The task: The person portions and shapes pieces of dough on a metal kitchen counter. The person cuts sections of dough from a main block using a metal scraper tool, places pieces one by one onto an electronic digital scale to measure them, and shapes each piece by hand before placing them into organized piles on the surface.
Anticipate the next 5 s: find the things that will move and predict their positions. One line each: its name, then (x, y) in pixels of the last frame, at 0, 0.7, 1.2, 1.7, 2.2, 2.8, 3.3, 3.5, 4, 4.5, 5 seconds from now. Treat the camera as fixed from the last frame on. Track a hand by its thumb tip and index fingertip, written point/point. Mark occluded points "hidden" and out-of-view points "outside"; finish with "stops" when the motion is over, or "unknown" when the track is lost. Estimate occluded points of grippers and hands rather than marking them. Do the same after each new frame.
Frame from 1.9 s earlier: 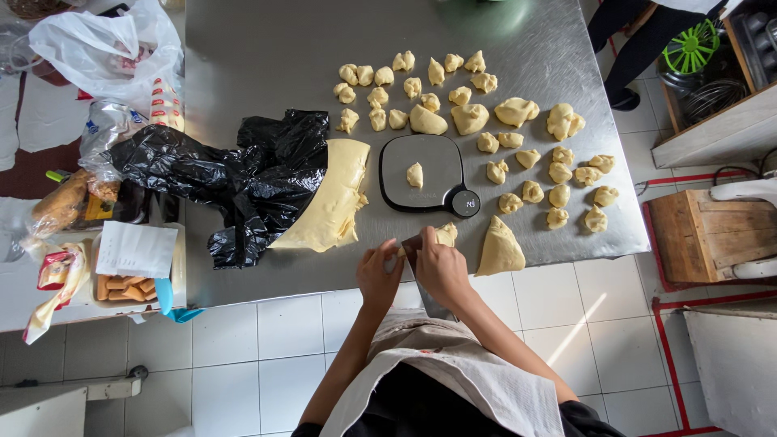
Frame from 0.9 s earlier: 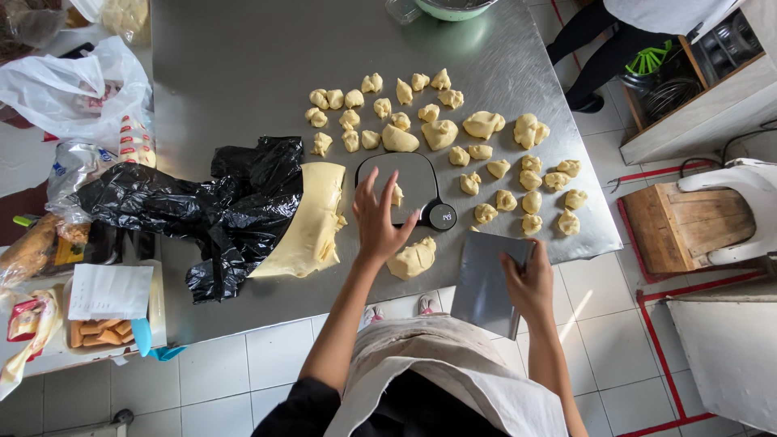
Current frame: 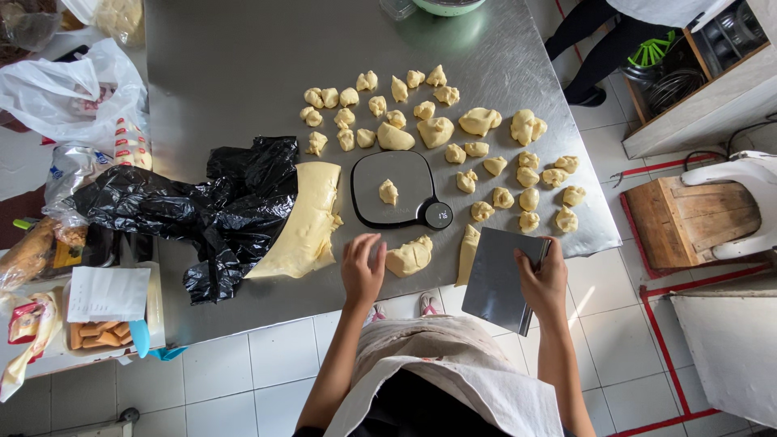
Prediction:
metal dough scraper: (504, 279) (411, 234) (418, 219) (511, 267) (539, 273) (623, 311) (633, 330) (588, 297) (419, 285) (413, 281) (507, 282)
small dough piece: (388, 192) (388, 192) (388, 192) (388, 192) (388, 192) (452, 186) (496, 222) (510, 233) stops
small dough piece: hidden hidden hidden hidden hidden hidden hidden hidden hidden (378, 268) (401, 189)
left hand: (384, 245)/(377, 238) (378, 213)/(371, 201) (367, 237)/(364, 234) (405, 266)/(401, 265) (391, 257)/(388, 237) (444, 168)/(451, 185) (519, 240)/(527, 224) (441, 224)/(442, 218) (400, 279)/(394, 263) (386, 276)/(381, 259) (407, 260)/(393, 258)
right hand: (517, 249)/(530, 245) (392, 200)/(401, 187) (415, 194)/(425, 171) (520, 235)/(528, 224) (553, 244)/(565, 234) (654, 287)/(668, 287) (666, 309)/(680, 313) (615, 272)/(629, 265) (426, 250)/(433, 230) (424, 251)/(434, 233) (525, 258)/(540, 251)

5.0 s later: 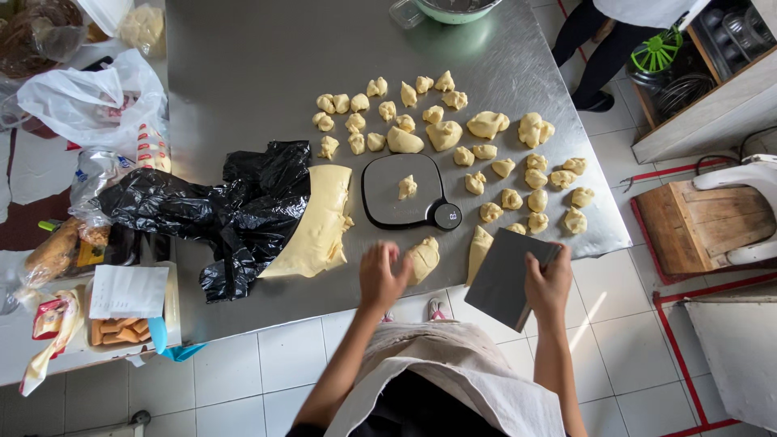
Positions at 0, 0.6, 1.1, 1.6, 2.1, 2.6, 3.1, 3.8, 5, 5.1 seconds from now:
metal dough scraper: (510, 278) (504, 272) (427, 291) (408, 294) (449, 269) (578, 312) (594, 310) (417, 268) (498, 266) (498, 268)
large dough chunk: (421, 260) (413, 259) (402, 261) (419, 250) (412, 256) (412, 256) (412, 256) (428, 243) (412, 249) (410, 251)
small dough piece: (408, 187) (408, 187) (408, 187) (408, 187) (408, 187) (454, 173) (453, 167) (445, 166) stops
small dough piece: hidden hidden hidden hidden hidden hidden hidden (399, 261) (396, 180) (396, 180)
left hand: (411, 256)/(397, 255) (400, 275)/(392, 264) (395, 279)/(385, 267) (386, 284)/(379, 274) (381, 213)/(377, 209) (450, 171)/(451, 167) (459, 175)/(450, 162) (400, 270)/(395, 253) (399, 255)/(393, 244) (397, 256)/(392, 250)
right hand: (528, 253)/(543, 247) (521, 246)/(535, 239) (430, 265)/(434, 244) (400, 277)/(400, 252) (458, 240)/(466, 222) (605, 291)/(625, 286) (622, 290)/(639, 286) (412, 254)/(413, 228) (513, 238)/(527, 233) (513, 240)/(526, 235)

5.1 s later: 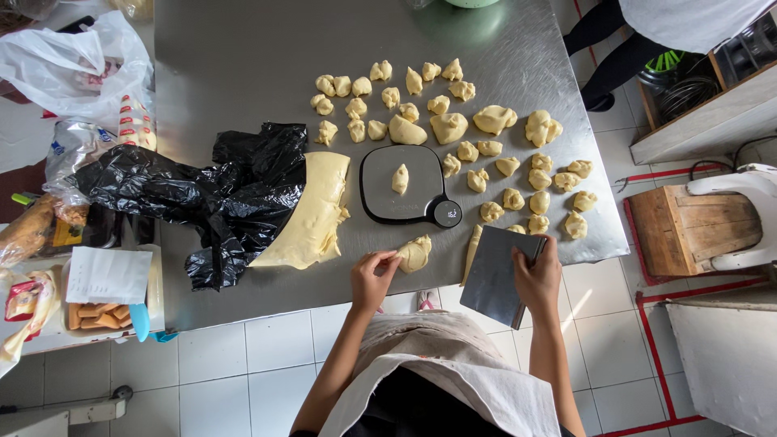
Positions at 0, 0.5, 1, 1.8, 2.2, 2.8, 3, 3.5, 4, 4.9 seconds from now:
metal dough scraper: (500, 276) (435, 281) (501, 282) (478, 266) (422, 281) (485, 275) (509, 286) (500, 278) (424, 287) (492, 275)
large dough chunk: (413, 254) (410, 254) (410, 254) (410, 254) (401, 263) (412, 265) (412, 265) (413, 255) (401, 251) (395, 255)
small dough piece: (399, 180) (399, 180) (359, 137) (303, 115) stops
left hand: (398, 258)/(393, 251) (391, 252)/(388, 241) (367, 136)/(369, 143) (402, 235)/(400, 226) (401, 273)/(395, 261) (401, 195)/(394, 177) (406, 218)/(388, 195) (408, 269)/(403, 253) (391, 266)/(387, 258) (406, 205)/(384, 178)
right hand: (518, 249)/(531, 244) (440, 254)/(450, 233) (517, 256)/(530, 246) (488, 239)/(504, 223) (420, 254)/(424, 237) (497, 246)/(512, 236) (528, 261)/(543, 253) (515, 251)/(529, 243) (421, 259)/(427, 240) (508, 248)/(522, 238)

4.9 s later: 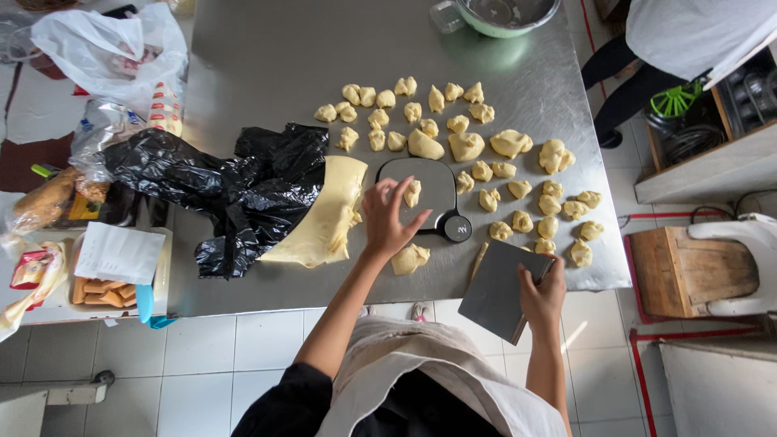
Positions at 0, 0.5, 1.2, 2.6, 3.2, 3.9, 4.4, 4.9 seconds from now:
metal dough scraper: (504, 290) (507, 287) (495, 288) (510, 286) (545, 297) (535, 276) (470, 273) (487, 286)
small dough piece: (412, 193) (418, 194) (420, 196) (419, 199) (419, 199) (320, 139) (338, 135) (338, 135)
left hand: (427, 211)/(408, 182) (406, 271)/(403, 262) (416, 202)/(401, 192) (419, 271)/(409, 268) (433, 241)/(423, 218) (336, 121)/(323, 139) (423, 269)/(407, 246) (408, 270)/(405, 253)
right hand: (522, 264)/(537, 256) (526, 262)/(540, 257) (512, 262)/(528, 251) (514, 259)/(526, 245) (554, 270)/(570, 260) (546, 250)/(563, 238) (470, 246)/(483, 227) (413, 248)/(415, 235)

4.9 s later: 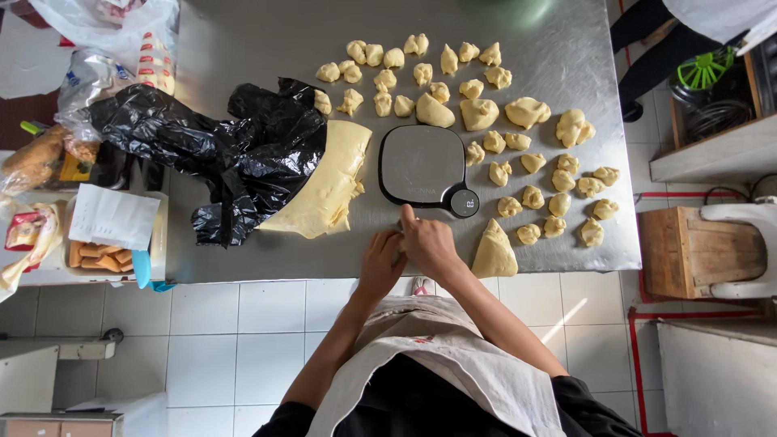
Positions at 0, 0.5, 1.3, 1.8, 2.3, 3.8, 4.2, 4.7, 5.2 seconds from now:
metal dough scraper: (486, 273) (502, 286) (504, 283) (446, 279) (495, 267) (514, 272) (522, 273) (465, 274) (467, 274)
large dough chunk: (402, 244) (424, 239) (443, 251) (446, 255) (450, 260) (450, 260) (450, 260) (437, 249) (441, 250)
small dough piece: hidden (417, 175) (415, 177) (415, 177) (421, 176) (371, 126) (316, 74) stops
left hand: (406, 254)/(403, 237) (419, 197)/(411, 171) (432, 252)/(427, 235) (424, 256)/(421, 237) (426, 176)/(421, 168) (381, 142)/(382, 131) (351, 103)/(354, 109) (439, 263)/(432, 238) (428, 221)/(421, 199)
right hand: (412, 231)/(415, 218) (518, 256)/(534, 246) (519, 257)/(536, 245) (444, 247)/(452, 232) (511, 238)/(530, 225) (530, 245)/(548, 233) (544, 249)/(558, 246) (466, 245)/(477, 226) (473, 245)/(486, 229)

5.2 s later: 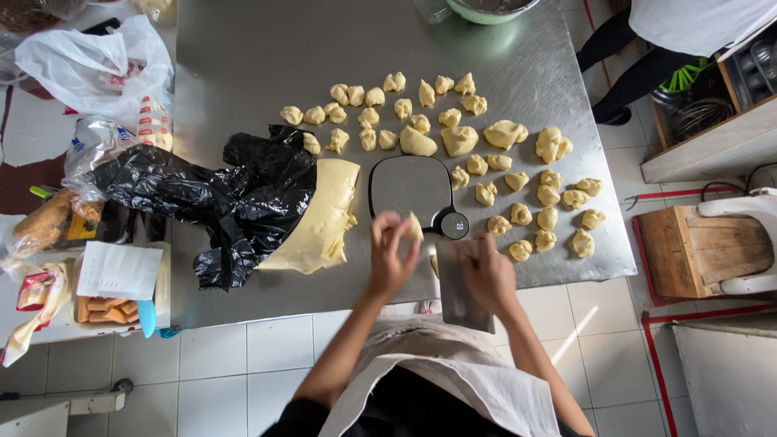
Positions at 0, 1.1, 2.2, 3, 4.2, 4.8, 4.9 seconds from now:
metal dough scraper: (463, 284) (486, 298) (503, 285) (559, 279) (567, 284) (489, 287) (486, 286)
large dough chunk: (435, 263) (438, 268) (436, 273) (436, 273) (481, 278) (456, 258) (451, 257)
small dough piece: (413, 227) (410, 194) (410, 194) (402, 185) (312, 74) stops
left hand: (419, 236)/(410, 217) (434, 275)/(431, 262) (389, 199)/(377, 170) (417, 184)/(411, 183) (487, 292)/(477, 273) (452, 265)/(452, 243) (454, 263)/(448, 249)
right hand: (465, 255)/(476, 239) (492, 265)/(507, 254) (515, 256)/(532, 243) (577, 252)/(599, 246) (588, 258)/(607, 254) (490, 259)/(502, 247) (485, 258)/(494, 244)

